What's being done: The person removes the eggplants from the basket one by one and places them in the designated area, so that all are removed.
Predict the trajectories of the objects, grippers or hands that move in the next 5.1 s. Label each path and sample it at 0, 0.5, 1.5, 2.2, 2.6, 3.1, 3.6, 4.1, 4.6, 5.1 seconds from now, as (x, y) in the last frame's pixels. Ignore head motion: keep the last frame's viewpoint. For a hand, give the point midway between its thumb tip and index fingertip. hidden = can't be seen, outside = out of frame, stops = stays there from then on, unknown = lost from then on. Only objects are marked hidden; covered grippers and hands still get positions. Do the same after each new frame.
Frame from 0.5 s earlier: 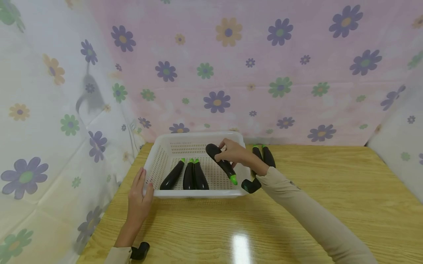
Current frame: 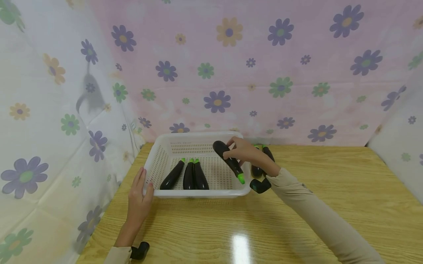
dark purple eggplant with green stem: (229, 160) (236, 156) (256, 153) (262, 155) (267, 156) (277, 156) (284, 157) (284, 159) stops
right hand: (228, 152) (236, 148) (256, 145) (266, 148) (270, 149) (280, 150) (287, 151) (290, 155) (291, 153) (290, 150)

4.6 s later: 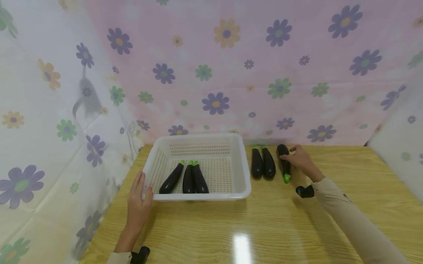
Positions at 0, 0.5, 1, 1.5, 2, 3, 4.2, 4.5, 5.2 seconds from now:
right hand: (291, 153) (290, 151) (278, 145) (257, 148) (233, 158) (211, 168) (197, 179) (199, 178) (204, 178)

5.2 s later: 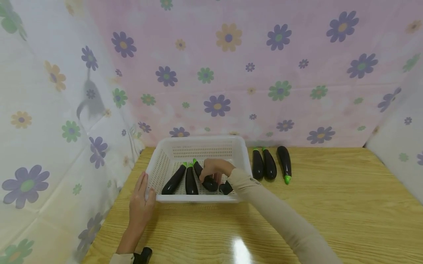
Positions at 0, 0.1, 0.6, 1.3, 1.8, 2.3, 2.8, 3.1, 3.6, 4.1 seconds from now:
dark purple eggplant with green stem: (205, 177) (205, 175) (208, 171) (211, 169) (214, 168) (219, 165) (223, 164) (226, 164) (232, 163) (236, 164)
right hand: (206, 180) (206, 179) (209, 174) (212, 171) (215, 169) (219, 166) (223, 164) (227, 163) (233, 162) (237, 163)

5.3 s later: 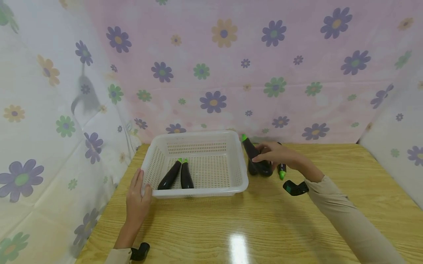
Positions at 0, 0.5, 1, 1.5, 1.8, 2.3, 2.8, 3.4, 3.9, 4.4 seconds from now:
dark purple eggplant with green stem: (257, 157) (267, 159) (270, 161) (272, 158) (274, 159) (283, 161) (288, 161) stops
right hand: (258, 155) (268, 154) (277, 153) (282, 155) (286, 156) (295, 159) (299, 161) (297, 162) (298, 162) (301, 162)

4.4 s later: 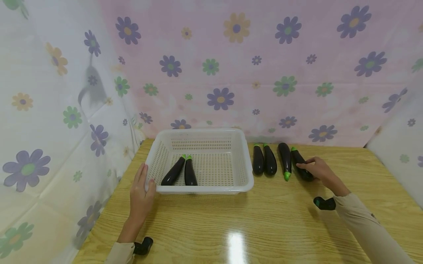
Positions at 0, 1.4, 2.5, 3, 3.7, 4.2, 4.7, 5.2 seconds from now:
right hand: (307, 164) (295, 147) (270, 148) (259, 146) (237, 145) (224, 148) (210, 154) (199, 159)

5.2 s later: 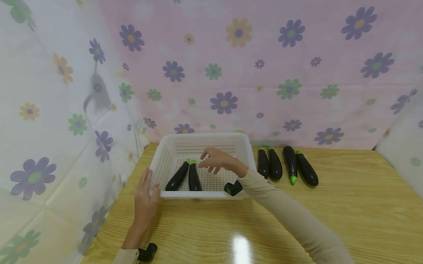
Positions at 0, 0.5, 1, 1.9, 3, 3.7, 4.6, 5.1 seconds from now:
dark purple eggplant with green stem: (194, 177) (194, 177) (193, 181) (202, 171) (208, 168) (217, 165) (233, 168) (241, 170)
right hand: (202, 163) (198, 169) (194, 174) (201, 172) (206, 165) (215, 161) (232, 163) (240, 163)

